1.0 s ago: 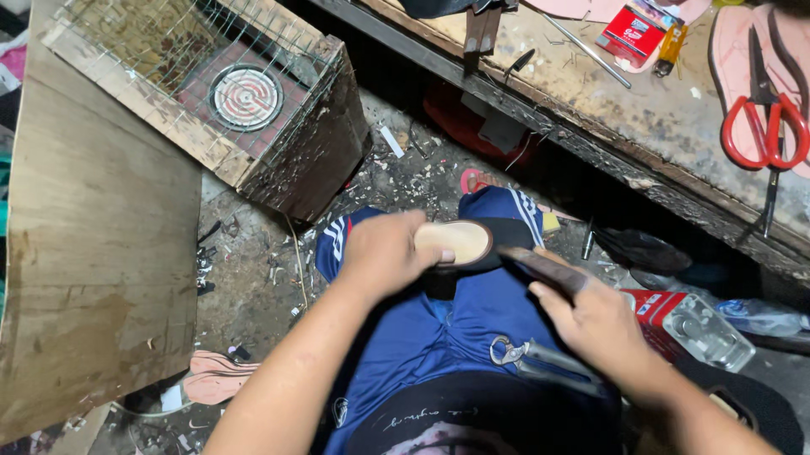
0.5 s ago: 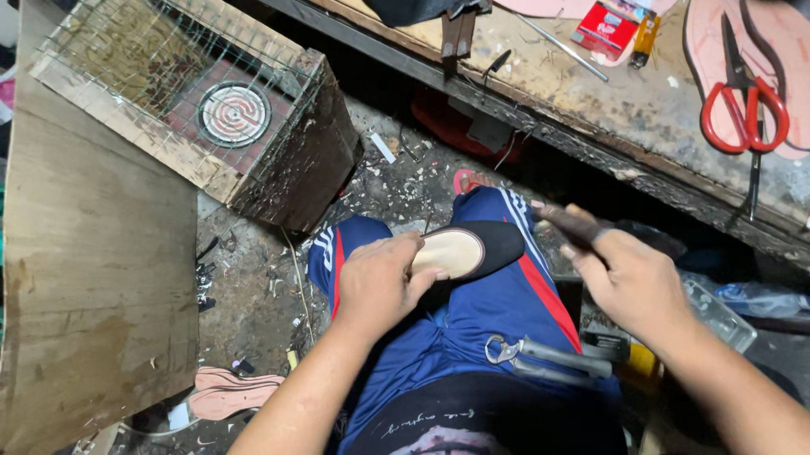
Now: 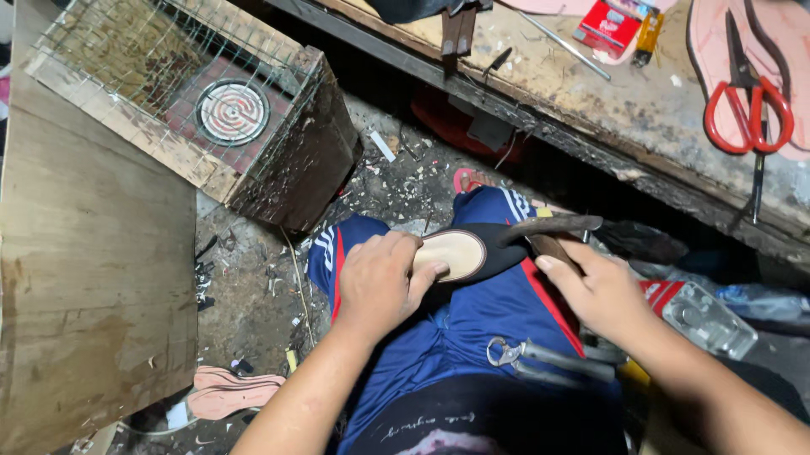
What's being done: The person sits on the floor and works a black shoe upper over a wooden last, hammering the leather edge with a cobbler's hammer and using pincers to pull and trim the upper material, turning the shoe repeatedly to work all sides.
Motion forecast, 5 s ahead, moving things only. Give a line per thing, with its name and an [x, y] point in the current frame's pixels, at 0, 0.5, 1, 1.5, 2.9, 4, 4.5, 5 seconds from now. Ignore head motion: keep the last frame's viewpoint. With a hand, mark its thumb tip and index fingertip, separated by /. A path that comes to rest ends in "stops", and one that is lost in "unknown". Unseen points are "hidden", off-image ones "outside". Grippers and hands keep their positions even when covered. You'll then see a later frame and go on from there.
black shoe on wooden last: [456, 255] [445, 232] [444, 229] [463, 268] [455, 248] [441, 227] stops
cobbler's hammer with wooden handle: [552, 248] [517, 266] [578, 239] [620, 251] [591, 249] [522, 243] [547, 266] [575, 195]
left hand: [444, 266]/[416, 248] [435, 201]/[400, 215] [430, 195]/[397, 210] [448, 312]/[410, 252] [414, 299]/[415, 229] [417, 257]/[418, 205] [423, 243]/[428, 215] [422, 251]/[421, 210]
right hand: [547, 264]/[544, 243] [512, 280]/[513, 243] [563, 249]/[576, 230] [600, 260]/[605, 247] [575, 255]/[571, 225] [512, 271]/[514, 241] [514, 279]/[512, 247] [539, 224]/[541, 189]

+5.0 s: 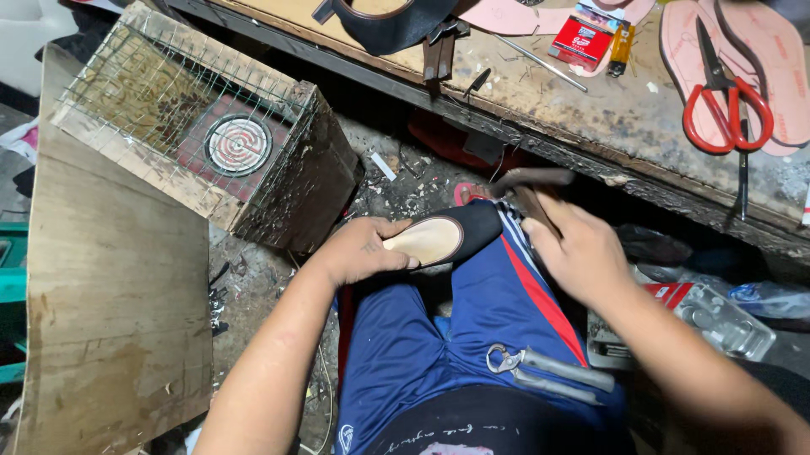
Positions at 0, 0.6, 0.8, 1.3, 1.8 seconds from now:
black shoe on wooden last: [433, 241] [406, 240] [419, 216] [308, 260] [329, 273]
cobbler's hammer with wooden handle: [534, 206] [643, 130] [638, 125] [555, 134] [555, 134]
metal pincers with grey handles: [540, 369] [540, 369] [540, 369] [540, 369] [422, 331]
left hand: [416, 266]/[415, 226] [455, 241]/[457, 206] [426, 253]/[428, 200] [265, 243]/[285, 192] [306, 271]/[330, 218]
right hand: [526, 233]/[526, 199] [633, 161]/[646, 119] [634, 152]/[649, 120] [558, 316]/[562, 295] [444, 360]/[422, 333]

